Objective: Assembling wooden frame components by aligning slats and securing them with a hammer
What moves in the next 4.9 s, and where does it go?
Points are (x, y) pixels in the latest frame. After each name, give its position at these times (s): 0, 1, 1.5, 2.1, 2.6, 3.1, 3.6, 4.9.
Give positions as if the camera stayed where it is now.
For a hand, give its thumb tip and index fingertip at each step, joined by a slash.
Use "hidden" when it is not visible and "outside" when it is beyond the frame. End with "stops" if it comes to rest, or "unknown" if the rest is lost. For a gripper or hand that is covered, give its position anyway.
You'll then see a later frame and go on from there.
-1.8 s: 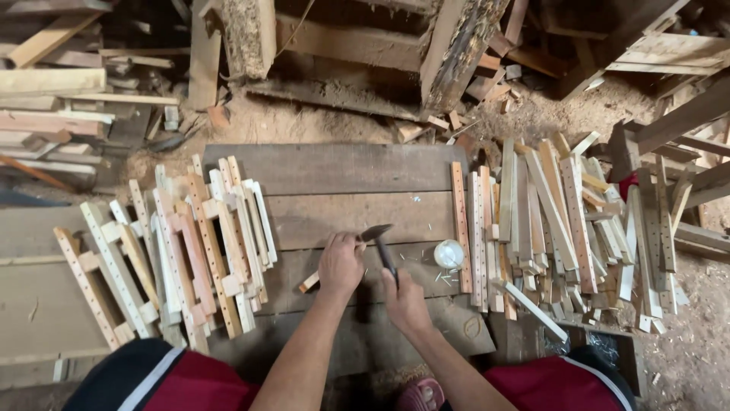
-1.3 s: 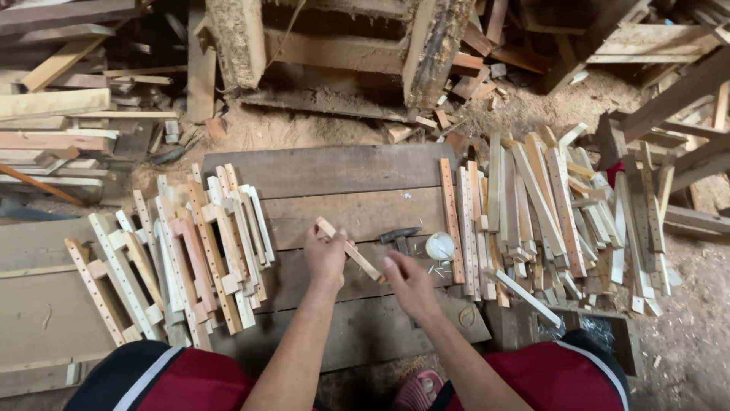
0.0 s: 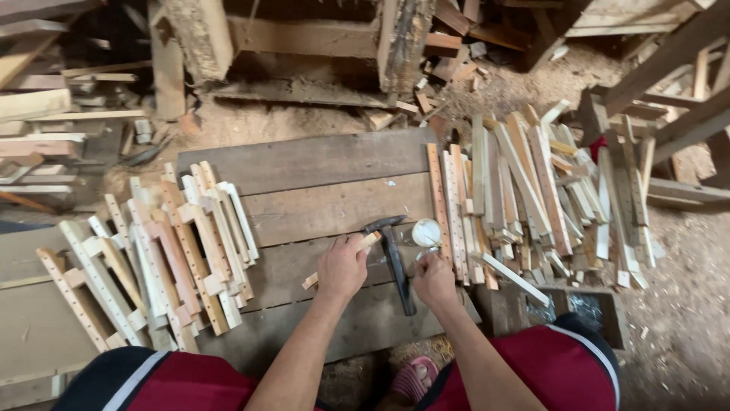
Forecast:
dark-handled hammer: (395, 260) (395, 260) (388, 256) (360, 225) (347, 230) (349, 229) (349, 226) (352, 244)
short wooden slat with end blocks: (342, 259) (295, 234) stops
left hand: (365, 252)/(363, 243) (323, 215)/(325, 212) (317, 215)/(319, 211) (321, 216)/(321, 208) (319, 217)/(320, 212) (325, 214)/(325, 213) (324, 217)/(324, 212) (318, 222)/(311, 201)
right hand: (419, 269)/(420, 270) (335, 216)/(333, 218) (384, 265)/(396, 255) (362, 241)/(356, 246) (350, 247)/(352, 242) (349, 240)/(350, 249) (351, 239)/(353, 254) (359, 257)/(362, 254)

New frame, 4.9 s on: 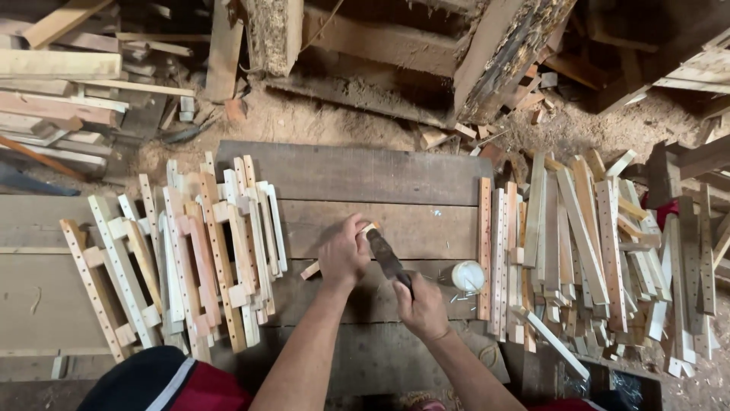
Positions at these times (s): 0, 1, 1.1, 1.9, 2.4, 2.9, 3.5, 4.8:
dark-handled hammer: (395, 269) (407, 254) (396, 255) (402, 283) (402, 283) (402, 283) (413, 272) (392, 256)
left hand: (360, 238)/(356, 215) (362, 240)/(362, 224) (362, 238)/(364, 224) (387, 247)/(384, 234) (401, 271)/(399, 261) (369, 245)/(374, 241) (361, 235)/(365, 230) (364, 238)/(362, 227)
right hand: (399, 286)/(403, 282) (405, 264)/(404, 284) (396, 264)/(399, 284) (426, 283)/(429, 278) (418, 262)/(416, 258) (400, 267)/(404, 267) (409, 280)/(404, 295) (395, 271)/(396, 285)

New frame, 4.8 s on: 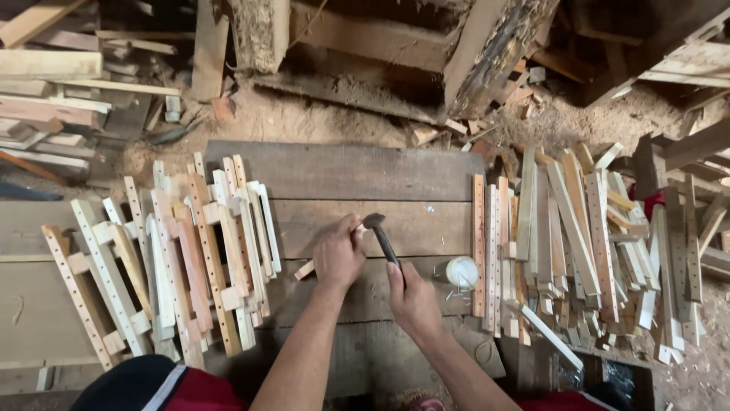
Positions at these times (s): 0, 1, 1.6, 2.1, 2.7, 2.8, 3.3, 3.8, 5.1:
dark-handled hammer: (388, 251) (394, 246) (420, 278) (406, 287) stops
short wooden slat with end blocks: (331, 251) (333, 253) (361, 240) (391, 291) (387, 294) (389, 294) (400, 297) stops
thin glue applicator stick: hidden hidden hidden (462, 278) (465, 278) (463, 279) (464, 270) (443, 278) (447, 274)
left hand: (358, 234)/(357, 223) (359, 243)/(352, 225) (360, 248)/(356, 241) (397, 270)/(396, 260) (390, 271)/(392, 261) (392, 271)/(393, 261) (398, 274)/(407, 267) (401, 277)/(408, 268) (405, 278)/(411, 269)
right hand: (391, 266)/(392, 280) (390, 259)/(400, 276) (412, 284)/(409, 300) (464, 290)/(467, 295) (466, 289)/(466, 290) (464, 290)/(464, 290) (479, 285)/(470, 295) (459, 293)/(454, 294) (462, 289)/(456, 299)

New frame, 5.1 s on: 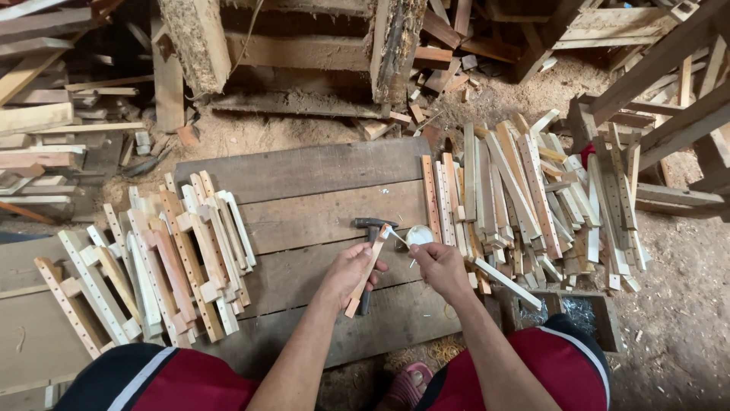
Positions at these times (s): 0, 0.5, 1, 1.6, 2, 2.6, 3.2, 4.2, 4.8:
short wooden slat with end blocks: (367, 271) (352, 253) (350, 251) (359, 257) (385, 263) (384, 263) (416, 252) (378, 232) (407, 236)
long pale slat with holes: (470, 174) (470, 174) (470, 174) (470, 174) (470, 174) (470, 174) (478, 173) (364, 219) (350, 239)
thin glue applicator stick: (400, 239) (372, 282) (367, 290) (428, 248) hidden hidden hidden hidden hidden
left hand: (367, 251)/(374, 244) (344, 234)/(349, 227) (342, 232)/(346, 225) (358, 237)/(361, 234) (392, 247)/(385, 243) (390, 246)/(384, 242) (418, 236)/(415, 227) (362, 218)/(377, 220) (363, 250)/(354, 229)
right hand: (415, 249)/(412, 260) (393, 283)/(400, 295) (387, 292)/(391, 301) (433, 260)/(439, 260) (461, 241)/(465, 241) (444, 258)/(451, 261) (476, 225)/(475, 228) (396, 263)/(397, 263) (412, 250)/(407, 255)

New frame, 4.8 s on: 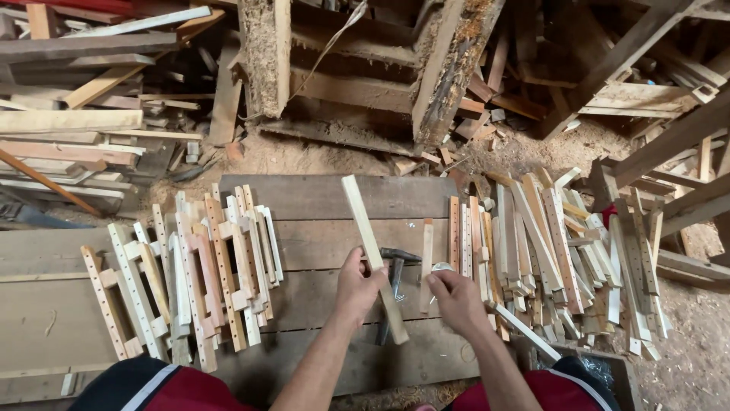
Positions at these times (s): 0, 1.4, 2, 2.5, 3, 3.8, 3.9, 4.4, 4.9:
short wooden slat with end blocks: (427, 265) (375, 248) (366, 243) (367, 243) (371, 246) stops
long pale slat with holes: (375, 260) (370, 254) (361, 250) stops
left hand: (384, 273)/(377, 252) (376, 241)/(369, 245) (366, 235)/(359, 240) (368, 235)/(358, 236) stops
right hand: (431, 279)/(425, 284) (408, 294)/(407, 270) (388, 294)/(397, 276) (400, 293)/(401, 275) (394, 300)/(399, 275) (400, 293)/(400, 273) stops

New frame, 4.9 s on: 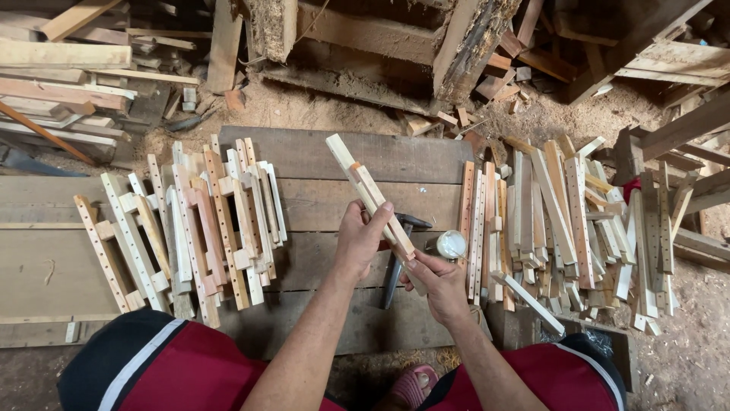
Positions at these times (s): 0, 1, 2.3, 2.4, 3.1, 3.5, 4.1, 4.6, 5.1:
short wooden slat with end blocks: (386, 212) (379, 211) (398, 248) (396, 245) (381, 226) (380, 224) (408, 240) (352, 246) (357, 218)
long pale slat with holes: (376, 216) (376, 210) (386, 257) (387, 252) (380, 229) (380, 227) (398, 239) (366, 228) (368, 212)
left hand: (386, 205)/(374, 205) (380, 205)/(377, 200) (373, 213)/(379, 203) (379, 211)/(387, 213) (380, 202)/(376, 208) (380, 202)/(376, 207) (394, 220)/(408, 217) (375, 222)/(370, 213) (373, 217)/(359, 212)
right hand: (408, 262)/(412, 247) (401, 263)/(414, 246) (409, 272)/(395, 275) (405, 270)/(395, 270) (401, 277)/(398, 254) (402, 280)/(398, 257) (410, 264)/(399, 252) (395, 251)/(391, 251) (383, 208)/(384, 201)

